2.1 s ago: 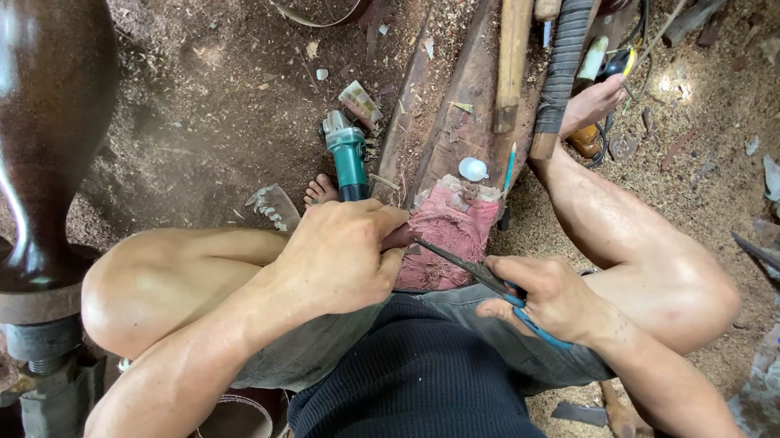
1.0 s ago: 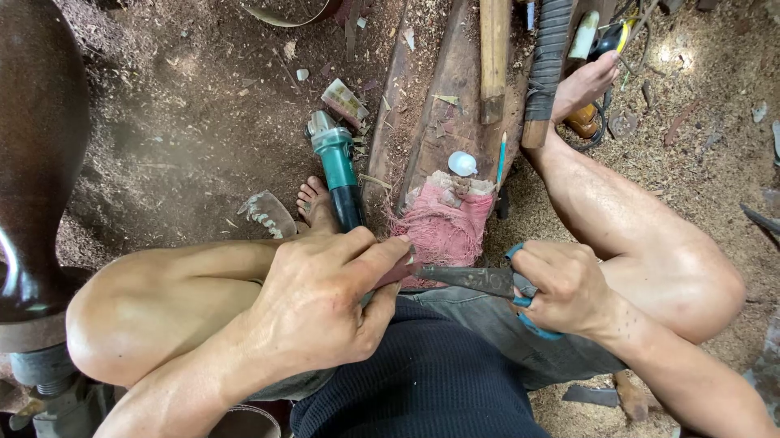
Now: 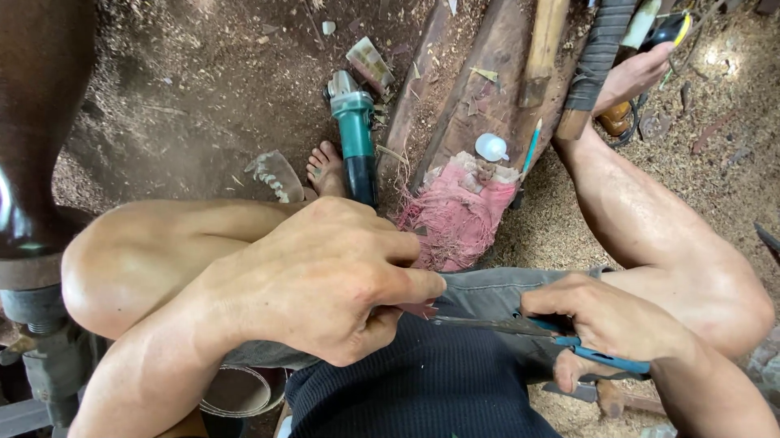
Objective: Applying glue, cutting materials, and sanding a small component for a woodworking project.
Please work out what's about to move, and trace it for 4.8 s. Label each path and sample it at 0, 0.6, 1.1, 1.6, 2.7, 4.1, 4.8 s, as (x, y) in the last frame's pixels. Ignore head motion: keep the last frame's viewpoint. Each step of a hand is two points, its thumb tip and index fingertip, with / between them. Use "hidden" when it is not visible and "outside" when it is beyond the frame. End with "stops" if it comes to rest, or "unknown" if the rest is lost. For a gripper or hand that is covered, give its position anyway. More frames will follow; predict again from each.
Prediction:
blue-handled scissors: (536, 328) (537, 330) (532, 329) (533, 327) (493, 325) (474, 220) (474, 220)
red sandpaper-wrapped cylinder: (414, 308) (415, 307) (414, 304) (410, 290) hidden (635, 255) (704, 280)
left hand: (383, 320)/(425, 294) (383, 320)/(419, 292) (383, 318)/(421, 285) (384, 305)/(397, 282) (386, 298)/(407, 264) (455, 167)/(492, 98) (478, 165)/(500, 136)
right hand: (565, 386)/(551, 334) (559, 392)/(543, 333) (556, 386)/(547, 332) (532, 379)/(541, 322) (494, 354)/(522, 312) (625, 236)/(703, 227) (687, 260)/(762, 259)

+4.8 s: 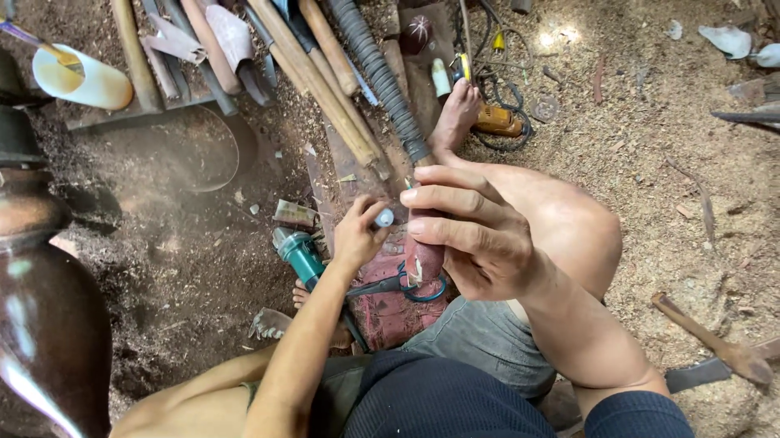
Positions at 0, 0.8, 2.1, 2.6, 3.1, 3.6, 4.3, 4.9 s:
red sandpaper-wrapped cylinder: (424, 252) (398, 247) (383, 247) (384, 246) (378, 242) (389, 188) (380, 203) (371, 202)
small translucent glue bottle: (383, 219) (284, 340) (284, 334) (277, 336) (285, 334) (354, 257) (407, 247) (402, 246)
left hand: (391, 230)/(387, 203) (319, 351)/(281, 304) (319, 335)/(277, 295) (312, 331)/(268, 295) (312, 324)/(274, 293) (364, 271)/(353, 239) (405, 261)/(402, 236) (401, 269)/(397, 234)
right hand: (427, 240)/(416, 227) (413, 241)/(389, 231) (395, 227)/(371, 229) (398, 235)/(370, 226) (394, 234)/(364, 222) (381, 205)/(388, 172) (383, 213)/(377, 192) (377, 212)/(375, 201)

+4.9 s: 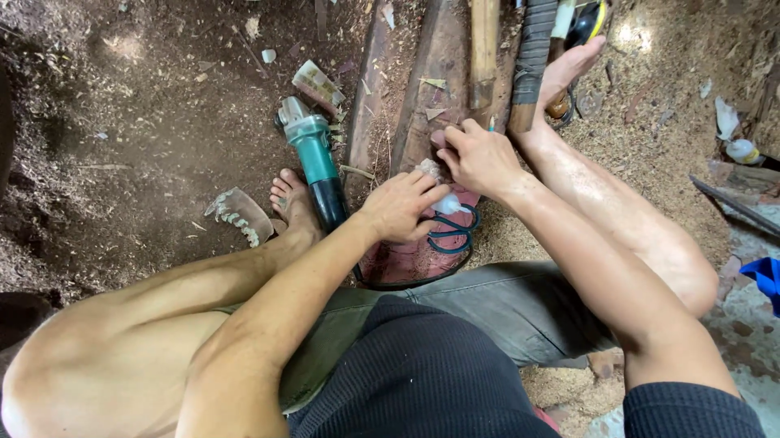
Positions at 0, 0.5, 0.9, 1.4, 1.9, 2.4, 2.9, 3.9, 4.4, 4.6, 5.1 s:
red sandpaper-wrapped cylinder: (440, 139) (449, 142) (458, 146) (473, 152) (487, 361) (487, 380) (490, 388) (512, 412) (511, 402) (510, 402) (500, 398)
left hand: (432, 226)/(448, 189) (401, 194)/(406, 159) (396, 174)/(397, 141) (389, 122)/(395, 96) (487, 415)/(507, 315) (474, 412)/(501, 336) (474, 414)/(506, 349) (496, 420)/(519, 374) (501, 433)/(523, 414) (502, 393)/(496, 337) (492, 410)/(496, 338)
right hand: (441, 154)/(445, 140) (437, 152)/(439, 136) (428, 148)/(432, 137) (490, 146)/(474, 116) (482, 345)/(497, 303) (467, 365)/(508, 352) (472, 350)/(512, 363) (504, 411)/(518, 371) (546, 426)/(501, 364) outside/(512, 375) outside/(537, 367)

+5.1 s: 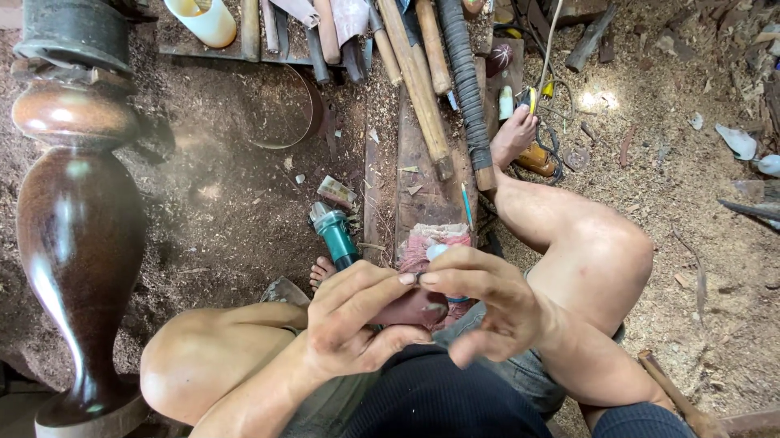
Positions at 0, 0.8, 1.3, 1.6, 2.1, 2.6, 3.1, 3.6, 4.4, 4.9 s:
red sandpaper-wrapped cylinder: (409, 309) (395, 279) (430, 294) (492, 366) (746, 187) (555, 166) (521, 115) (513, 103) stops
pale green-white cylinder: (506, 103) (506, 103) (506, 103) (506, 103) (506, 103) (506, 103) (506, 103) (500, 102) (374, 261) (400, 235)
left hand: (431, 344)/(405, 276) (396, 306)/(383, 257) (366, 273)/(367, 249) (393, 288)/(401, 261) (180, 308)/(156, 269) (216, 178)/(203, 158) (297, 221)/(282, 178) (307, 221)/(283, 180) (381, 278)/(374, 239) (397, 266)/(385, 228)
right hand: (471, 371)/(431, 285) (453, 307)/(445, 243) (408, 292)/(416, 260) (418, 274)/(401, 251) (638, 113)/(621, 108) (522, 158)/(522, 164) (477, 133)/(489, 131) (494, 120)/(507, 110) (464, 164)/(461, 152) (518, 119)/(531, 124)

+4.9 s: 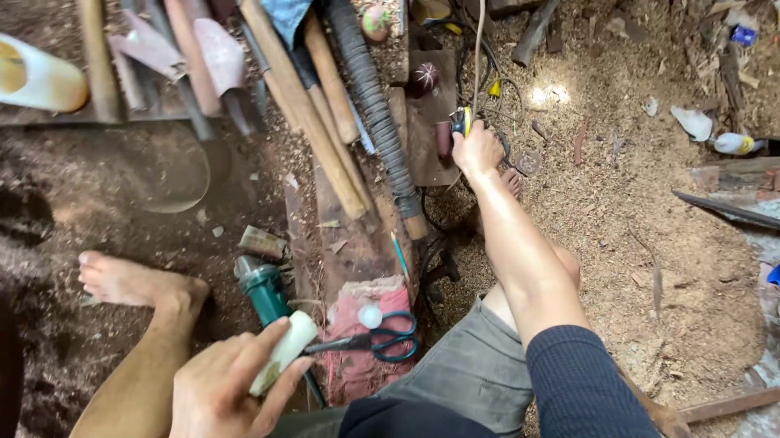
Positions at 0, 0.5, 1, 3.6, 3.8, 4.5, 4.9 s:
red sandpaper-wrapped cylinder: (444, 139) hidden hidden (499, 131) (447, 146) (424, 132) (424, 132)
small translucent glue bottle: (370, 316) (370, 316) (370, 316) (370, 316) (370, 316) (375, 235) (377, 253)
pale green-white cylinder: (284, 353) (292, 319) outside hidden (205, 282) (303, 264) (350, 256)
black and yellow sanding disc pad: (462, 123) (443, 132) (423, 104) stops
left hand: (304, 364)/(284, 325) (311, 340)/(297, 300) (274, 344)/(250, 310) unknown
right hand: (457, 134)/(472, 137) (455, 122)/(465, 117) (443, 136)/(440, 139) (489, 144)/(506, 134) (447, 153)/(459, 139) (491, 163)/(494, 151) (531, 195)/(530, 206)

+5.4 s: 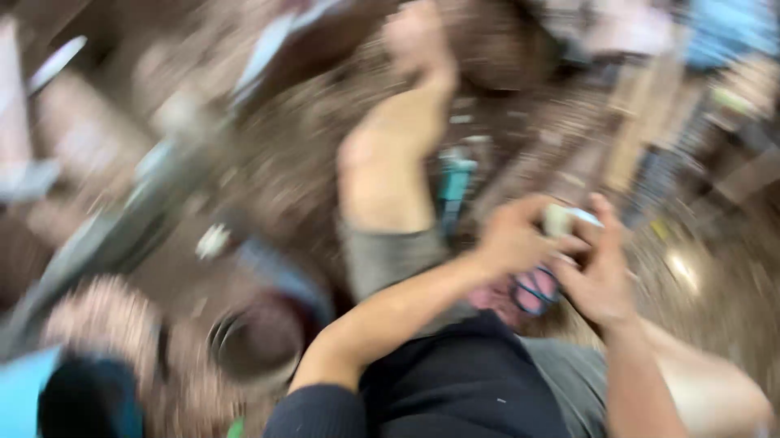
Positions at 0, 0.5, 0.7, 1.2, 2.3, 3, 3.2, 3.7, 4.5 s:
pale green-white cylinder: (557, 223) (627, 238) (680, 249) (731, 216) (437, 250) (358, 218) (461, 198) (481, 246) (512, 226)
roll of red sandpaper: (260, 343) (260, 343) (260, 343) (262, 329) (246, 345) (248, 319) (227, 340) (288, 353) (333, 324)
left hand: (578, 244)/(564, 215) (439, 288)/(426, 263) (280, 255)/(266, 260) (278, 231)/(252, 248) (238, 340)/(206, 310) (204, 342)/(196, 324) (235, 363)/(203, 356) (218, 345)/(211, 321) (444, 198)/(429, 205)
right hand: (555, 261)/(590, 198) (608, 238)/(609, 230) (692, 223)/(694, 245) (725, 233)/(744, 184) (407, 277)/(425, 252) (346, 231)/(346, 216) (433, 203)/(447, 182) (463, 243)/(465, 230) (520, 246)/(532, 212)

